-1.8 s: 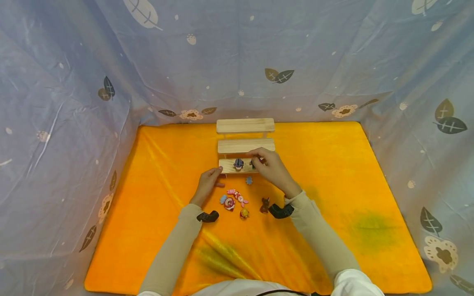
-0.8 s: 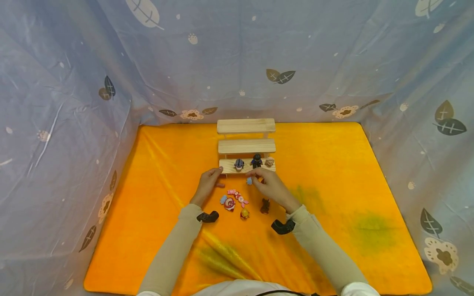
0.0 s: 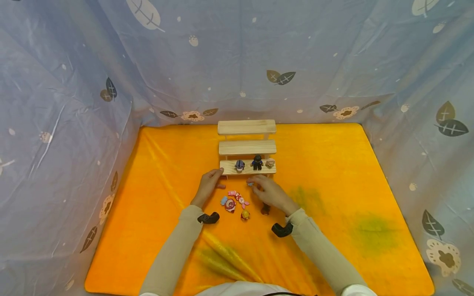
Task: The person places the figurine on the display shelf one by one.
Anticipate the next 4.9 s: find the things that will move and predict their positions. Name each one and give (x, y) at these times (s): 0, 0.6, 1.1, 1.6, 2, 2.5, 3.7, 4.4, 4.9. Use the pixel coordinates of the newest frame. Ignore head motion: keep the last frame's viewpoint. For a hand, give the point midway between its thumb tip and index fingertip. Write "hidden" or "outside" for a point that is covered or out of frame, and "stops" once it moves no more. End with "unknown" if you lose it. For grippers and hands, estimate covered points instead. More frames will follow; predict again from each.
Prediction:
light blue figurine: (250, 183) (250, 183) (249, 190) (251, 188) (249, 190) (249, 189) (247, 185) (245, 179) (244, 168)
right hand: (249, 187) (247, 192) (249, 193) (250, 190) (249, 191) (249, 190) (247, 187) (247, 177) (245, 167)

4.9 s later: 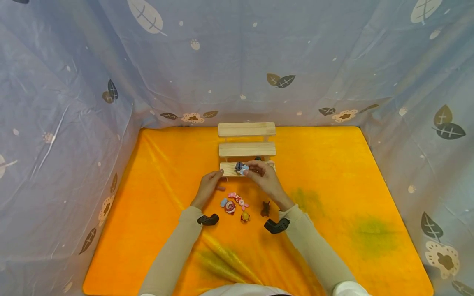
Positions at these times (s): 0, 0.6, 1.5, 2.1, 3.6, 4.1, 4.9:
light blue figurine: (244, 169) (244, 154) (236, 151) (228, 157) (226, 165) stops
right hand: (246, 169) (246, 154) (236, 150) (228, 157) (226, 166) stops

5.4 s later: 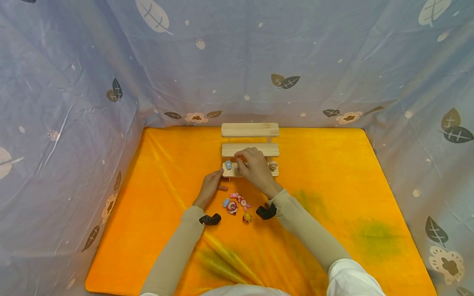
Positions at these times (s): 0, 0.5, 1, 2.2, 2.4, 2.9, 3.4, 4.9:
right hand: (236, 158) (239, 164) (243, 172) (242, 192) (241, 194) (241, 198) (241, 201) (246, 192)

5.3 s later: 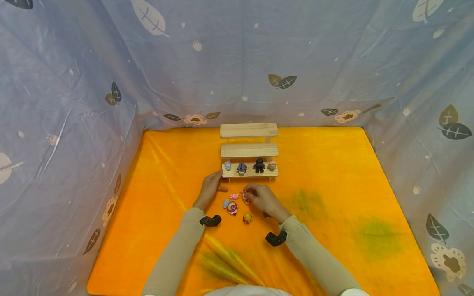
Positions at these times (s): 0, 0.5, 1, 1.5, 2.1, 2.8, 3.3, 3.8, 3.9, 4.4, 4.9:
red and white figurine: (246, 197) (247, 194) (246, 188) (252, 175) (259, 159) (266, 145) (271, 134) (274, 131) (274, 132) (273, 141) (272, 145)
right hand: (244, 194) (246, 189) (246, 183) (253, 170) (261, 153) (268, 138) (274, 128) (277, 125) (277, 127) (276, 134) (275, 138)

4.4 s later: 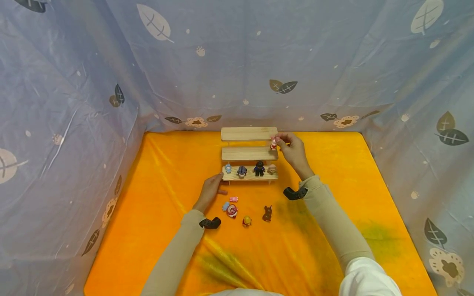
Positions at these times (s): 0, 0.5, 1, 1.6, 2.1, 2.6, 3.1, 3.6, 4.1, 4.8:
right hand: (277, 137) (276, 141) (275, 144) (277, 140) (265, 143) (244, 165) (234, 179) (233, 188) (233, 197) (235, 203)

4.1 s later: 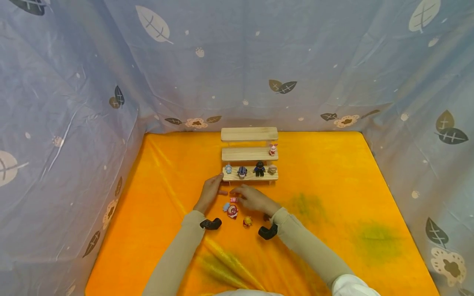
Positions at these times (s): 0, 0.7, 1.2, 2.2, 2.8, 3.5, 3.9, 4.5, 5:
small pink figurine: (233, 200) (236, 201) (238, 197) (247, 188) (246, 181) (254, 161) (265, 143) (265, 138) (263, 146)
right hand: (233, 198) (236, 204) (238, 198) (248, 186) (247, 183) (255, 161) (264, 142) (263, 139) (261, 146)

